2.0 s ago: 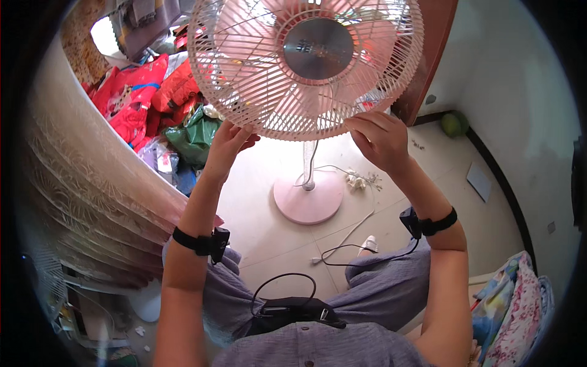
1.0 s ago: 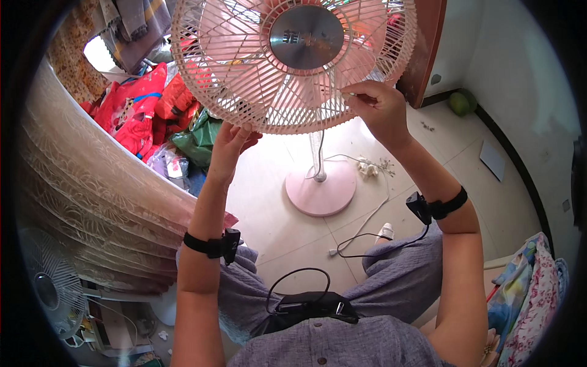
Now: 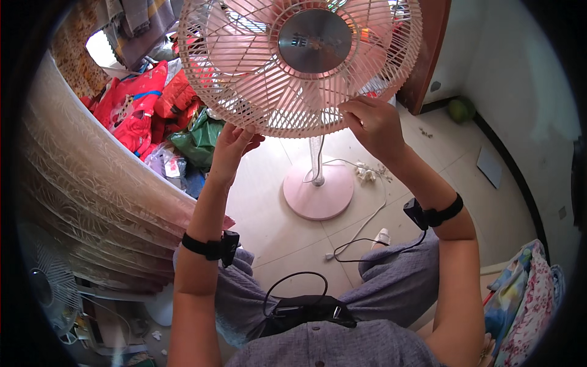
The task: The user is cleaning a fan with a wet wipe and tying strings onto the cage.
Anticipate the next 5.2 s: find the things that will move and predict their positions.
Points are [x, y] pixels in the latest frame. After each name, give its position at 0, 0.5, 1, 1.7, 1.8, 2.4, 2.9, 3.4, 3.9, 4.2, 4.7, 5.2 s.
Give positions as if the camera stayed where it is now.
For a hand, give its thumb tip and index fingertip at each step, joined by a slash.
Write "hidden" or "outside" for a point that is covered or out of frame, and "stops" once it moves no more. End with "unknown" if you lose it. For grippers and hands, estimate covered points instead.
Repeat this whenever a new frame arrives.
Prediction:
cotton swab: [336, 106] [343, 113] [358, 98] [357, 100] [360, 101] [364, 106] [388, 84] [375, 89] [376, 78] [380, 80] [320, 133] [310, 145]
right hand: [349, 111]/[346, 109] [358, 115]/[355, 112] [373, 103]/[370, 97] [370, 107]/[369, 100] [370, 108]/[369, 101] [373, 108]/[369, 103] [398, 86]/[396, 82] [386, 91]/[386, 89] [387, 86]/[385, 80] [388, 87]/[388, 81] [334, 131]/[330, 124] [317, 150]/[315, 144]

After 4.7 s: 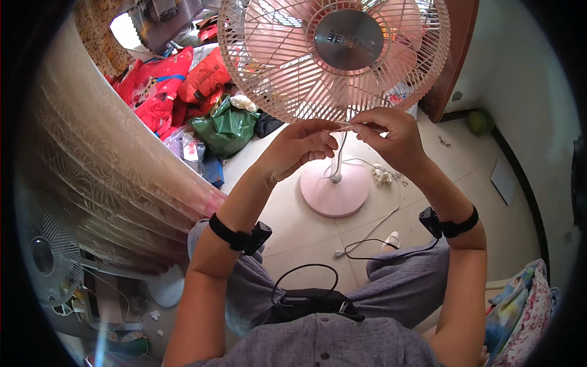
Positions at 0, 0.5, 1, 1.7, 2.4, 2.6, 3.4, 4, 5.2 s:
cotton swab: [346, 128] [335, 138] [341, 132] [341, 147] [336, 146] [343, 143] [412, 97] [392, 83] hidden
left hand: [327, 136]/[336, 130] [327, 137]/[330, 136] [324, 134]/[329, 133] [325, 149]/[330, 149] [325, 146]/[328, 146] [325, 145]/[328, 145] [266, 104]/[258, 110] [273, 105]/[267, 94] [270, 107]/[260, 94]
right hand: [360, 127]/[356, 120] [342, 144]/[341, 138] [341, 134]/[337, 129] [342, 151]/[341, 146] [346, 148]/[349, 143] [345, 147]/[351, 142] [417, 98]/[421, 96] [399, 85]/[401, 83] [395, 94]/[398, 97]

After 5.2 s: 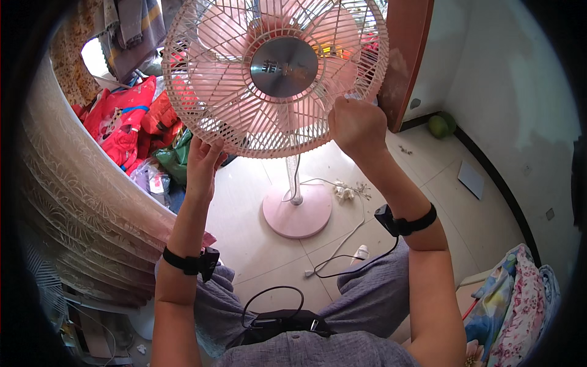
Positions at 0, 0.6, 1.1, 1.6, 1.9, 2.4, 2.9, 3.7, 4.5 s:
pink pedestal fan: [284, 67] [282, 68] [281, 69] [281, 71] [279, 70] [278, 70] [281, 69] [275, 70] [270, 68]
right hand: [337, 113]/[341, 116] [334, 110]/[339, 114] [332, 111]/[337, 113] [335, 120]/[345, 127] [363, 94]/[370, 105] [367, 73]/[374, 86] [359, 75]/[364, 81] [355, 70]/[362, 80] [347, 77]/[353, 80]

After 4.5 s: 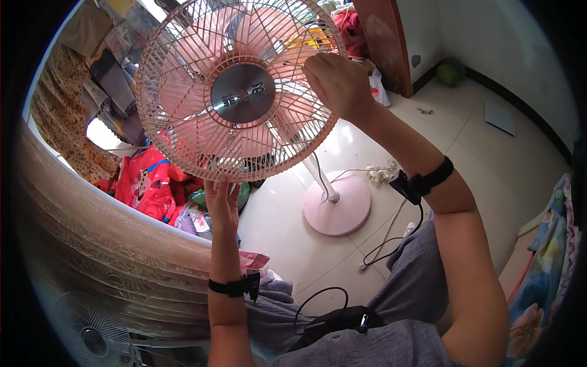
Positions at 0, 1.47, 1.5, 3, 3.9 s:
right hand: [309, 71]/[315, 71] [306, 50]/[317, 55] [303, 48]/[314, 52] [301, 32]/[307, 38] [304, 35]/[311, 38]

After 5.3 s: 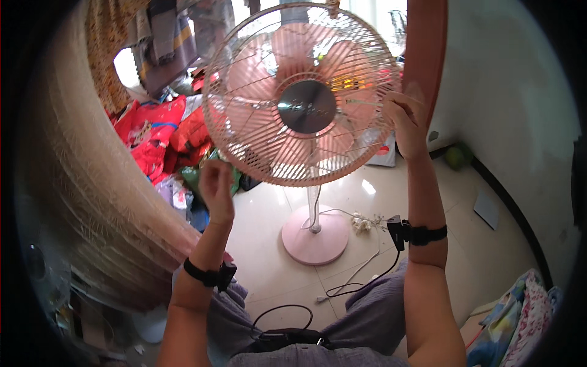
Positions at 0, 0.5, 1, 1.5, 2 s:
cotton swab: [382, 99] [335, 125] [287, 153] [274, 151] [266, 166]
left hand: [228, 165]/[226, 170] [289, 178]/[286, 156] [274, 169]/[282, 169] [271, 165]/[270, 152] [258, 164]/[265, 155]
right hand: [384, 104]/[386, 116] [322, 153]/[330, 159] [284, 162]/[290, 165] [280, 163]/[277, 156] [274, 177]/[273, 168]

